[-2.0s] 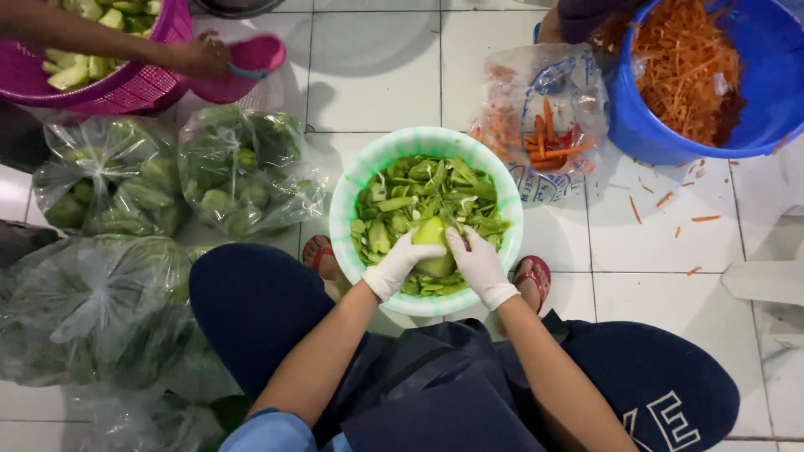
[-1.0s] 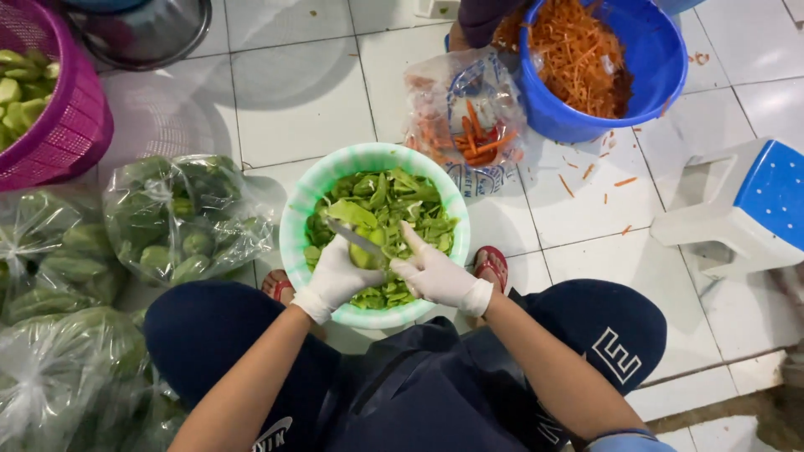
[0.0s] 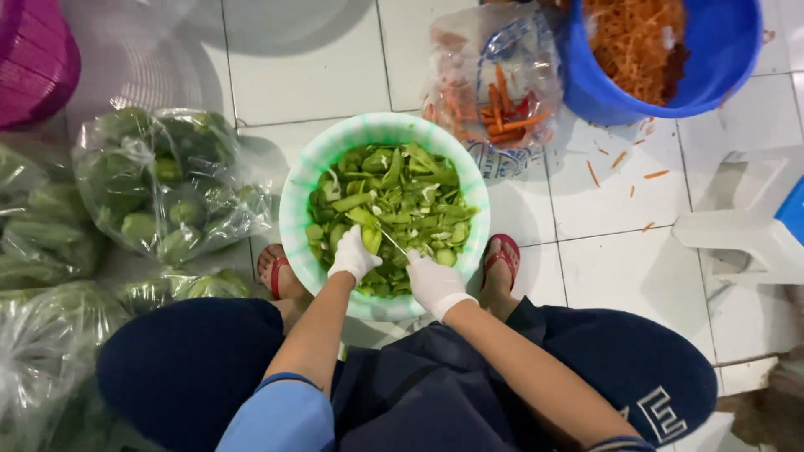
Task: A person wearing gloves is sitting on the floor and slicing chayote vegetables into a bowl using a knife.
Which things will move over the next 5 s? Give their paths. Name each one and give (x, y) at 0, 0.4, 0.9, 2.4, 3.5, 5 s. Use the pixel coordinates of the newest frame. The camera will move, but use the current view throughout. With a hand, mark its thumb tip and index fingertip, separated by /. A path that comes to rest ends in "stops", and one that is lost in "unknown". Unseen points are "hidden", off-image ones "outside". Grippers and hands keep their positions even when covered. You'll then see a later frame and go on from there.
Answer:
knife with pink handle: (398, 247) (387, 251) (390, 250) (367, 252) (381, 251) (376, 223)
left hand: (382, 266)/(358, 232) (377, 265)/(355, 238) (374, 264)/(356, 237) (347, 203)/(359, 208) (359, 213)/(367, 207) (372, 240)/(343, 201)
right hand: (411, 271)/(414, 259) (407, 271)/(407, 267) (404, 265)/(404, 262) (391, 271)/(394, 220) (402, 268)/(410, 210) (389, 250)/(397, 225)

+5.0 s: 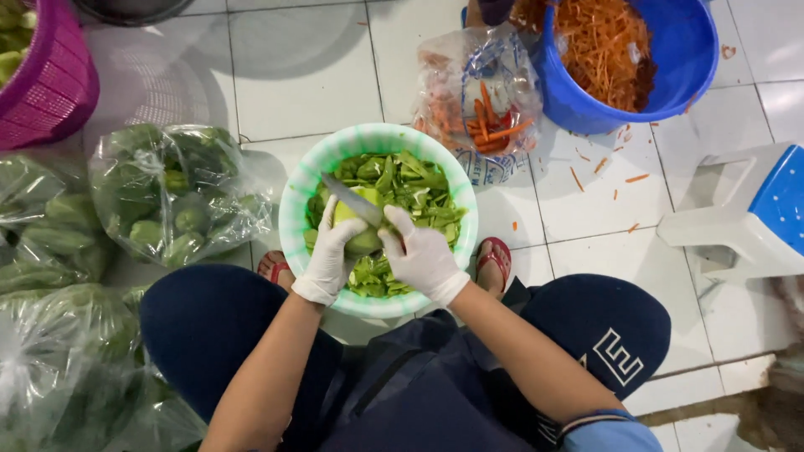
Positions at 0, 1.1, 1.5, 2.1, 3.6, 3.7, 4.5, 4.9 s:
knife with pink handle: (368, 212) (360, 233) (359, 228) (366, 231) (383, 207) (391, 202) (363, 236) (410, 216)
pale green chayote: (359, 221) (349, 220) (356, 226) (355, 233) (369, 254) (375, 255) (361, 249) (372, 254)
left hand: (365, 228)/(339, 196) (330, 208)/(346, 207) (343, 214)/(353, 219) (343, 230)/(361, 214) (360, 254)/(377, 217) (366, 260)/(382, 220) (356, 250)/(370, 224) (382, 269)/(377, 215)
right hand: (381, 237)/(387, 215) (382, 254)/(381, 206) (385, 252)/(384, 225) (398, 253)/(395, 202) (398, 233)/(402, 188) (408, 223)/(407, 179) (390, 259)/(385, 212) (410, 217)/(403, 203)

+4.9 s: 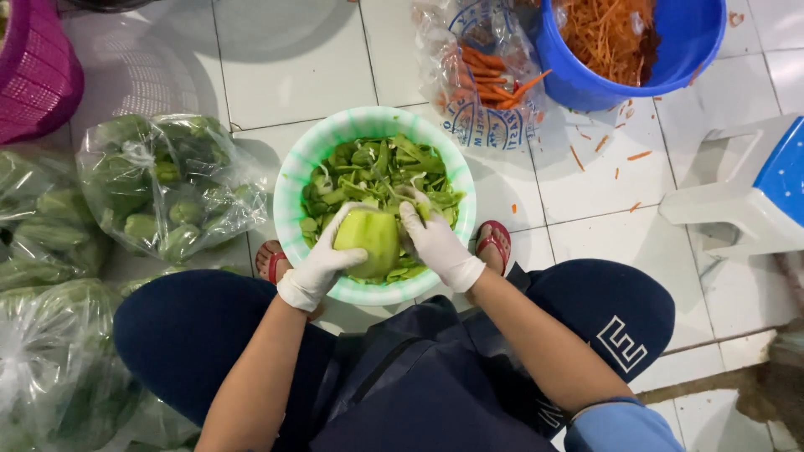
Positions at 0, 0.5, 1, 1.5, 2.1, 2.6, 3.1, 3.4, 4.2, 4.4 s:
knife with pink handle: (404, 201) (399, 205) (400, 198) (409, 214) (386, 239) (383, 241) (378, 235) (378, 239) (372, 235) (383, 232)
pale green chayote: (367, 241) (378, 232) (365, 219) (362, 224) (366, 227) (367, 225) (364, 222) (363, 223) (351, 236) (337, 232)
left hand: (377, 256)/(371, 201) (376, 261)/(379, 204) (363, 215)/(356, 196) (381, 227)/(348, 217) (358, 216)/(348, 224) (359, 220)/(350, 227) (358, 208)/(345, 214) (361, 212)/(342, 216) (362, 231)/(341, 228) (330, 220)/(312, 232)
right hand: (404, 202)/(398, 188) (397, 213)/(386, 216) (395, 205)/(389, 205) (407, 246)/(426, 219) (389, 253)/(401, 254) (387, 255)/(400, 244) (375, 248)/(393, 233) (381, 254)/(391, 234) (372, 241)/(384, 244) (388, 238)/(398, 243)

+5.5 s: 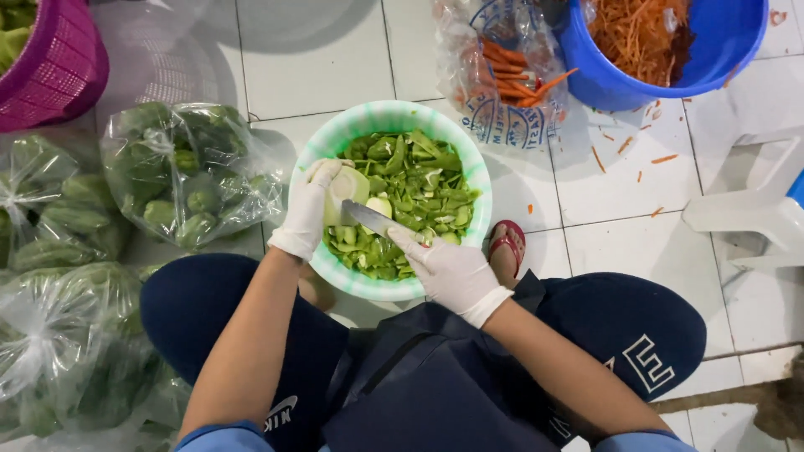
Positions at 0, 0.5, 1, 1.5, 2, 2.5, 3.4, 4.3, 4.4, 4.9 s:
knife with pink handle: (381, 225) (387, 217) (387, 215) (388, 218) (412, 208) (388, 223) (418, 212) (444, 210) (443, 209) (437, 212)
pale green chayote: (344, 195) (352, 185) (369, 196) (373, 203) (390, 219) (388, 219) (292, 190) hidden hidden hidden
peeled chayote half: (378, 210) (378, 210) (378, 210) (378, 210) (378, 210) (378, 210) (378, 210) (381, 209) (382, 207) (412, 210)
left hand: (342, 161)/(347, 159) (339, 157)/(338, 148) (369, 163)/(358, 168) (364, 173)/(353, 183) (395, 215)/(394, 186) (392, 234)/(391, 199) (287, 172)/(289, 172) (384, 189)/(361, 196) (403, 214)/(370, 201) (435, 236)/(407, 191)
right hand: (413, 260)/(391, 229) (411, 254)/(392, 228) (405, 254)/(391, 219) (403, 253)/(396, 224) (423, 211)/(425, 195) (402, 236)/(420, 196) (426, 223)/(424, 213) (444, 213)/(446, 212) (445, 213)/(446, 214) (422, 211)/(434, 205)

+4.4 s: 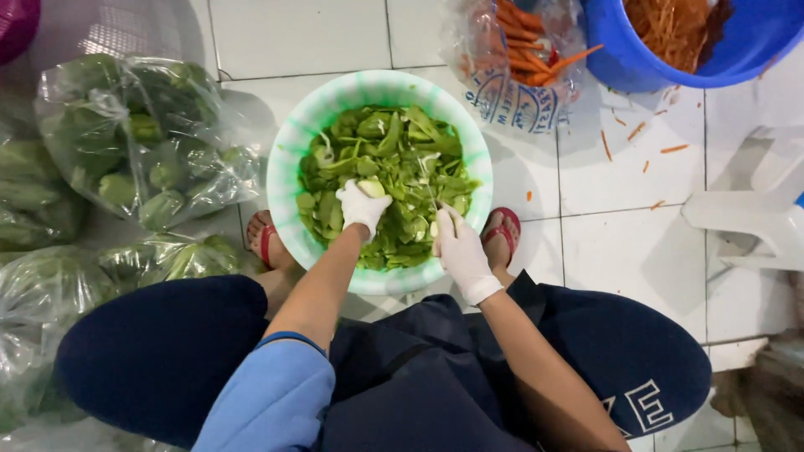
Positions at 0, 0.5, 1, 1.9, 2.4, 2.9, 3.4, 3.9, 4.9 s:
knife with pink handle: (437, 207) (431, 211) (399, 220) (371, 240) (361, 233) (359, 235) (365, 235) (373, 225) (418, 195)
peeled chayote half: (369, 192) (405, 210) (373, 246) (334, 223) (343, 219) (340, 223) (342, 224) (368, 220) (352, 230)
left hand: (393, 202)/(356, 183) (427, 239)/(398, 184) (363, 212)/(374, 206) (311, 174)/(331, 163) (328, 178)/(336, 168) (339, 194)/(335, 178) (338, 194)/(336, 181) (376, 223)/(360, 192) (354, 212)/(341, 193)
right hand: (440, 214)/(441, 210) (414, 212)/(427, 201) (400, 254)/(416, 198) (396, 280)/(380, 242) (380, 275)/(375, 234) (380, 274)/(374, 239) (381, 274)/(377, 233) (386, 254)/(411, 209) (425, 212)/(425, 198)

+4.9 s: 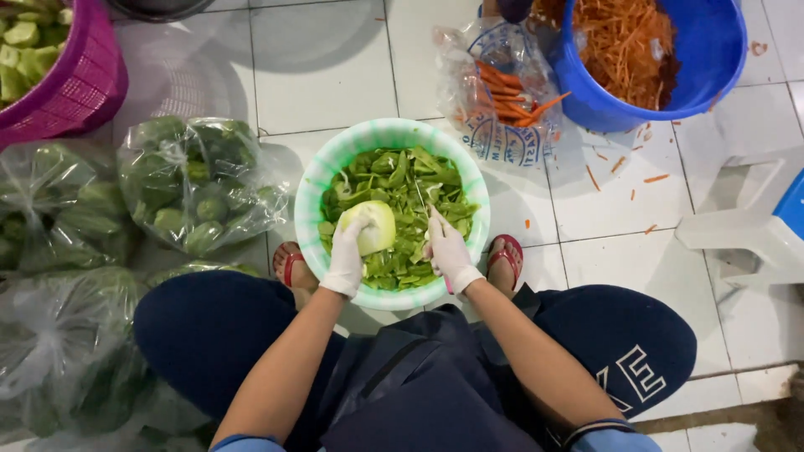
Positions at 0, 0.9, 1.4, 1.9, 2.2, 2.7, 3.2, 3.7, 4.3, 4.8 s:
knife with pink handle: (425, 207) (431, 218) (416, 225) (404, 222) (415, 221) (413, 215) stops
peeled chayote half: (369, 227) (381, 235) (210, 222) outside hidden hidden hidden hidden hidden hidden
clear plastic bag of chayotes: (199, 185) (199, 185) (199, 185) (199, 185) (199, 185) (199, 185) (199, 185) (194, 178) (191, 171) (214, 189)
left hand: (371, 218)/(360, 208) (389, 216)/(372, 215) (190, 209)/(213, 212) outside outside (209, 181)/(204, 192) (221, 214)/(206, 209) (203, 182)/(161, 159) (160, 176)/(168, 192) (162, 193)/(157, 193)
right hand: (431, 219)/(431, 212) (434, 227)/(438, 207) (419, 240)/(421, 229) (409, 243)/(407, 222) (422, 240)/(423, 222) (417, 234)/(428, 223) (429, 231)/(430, 218) (422, 233)/(422, 220) (425, 231)/(422, 214) (430, 233)/(428, 216)

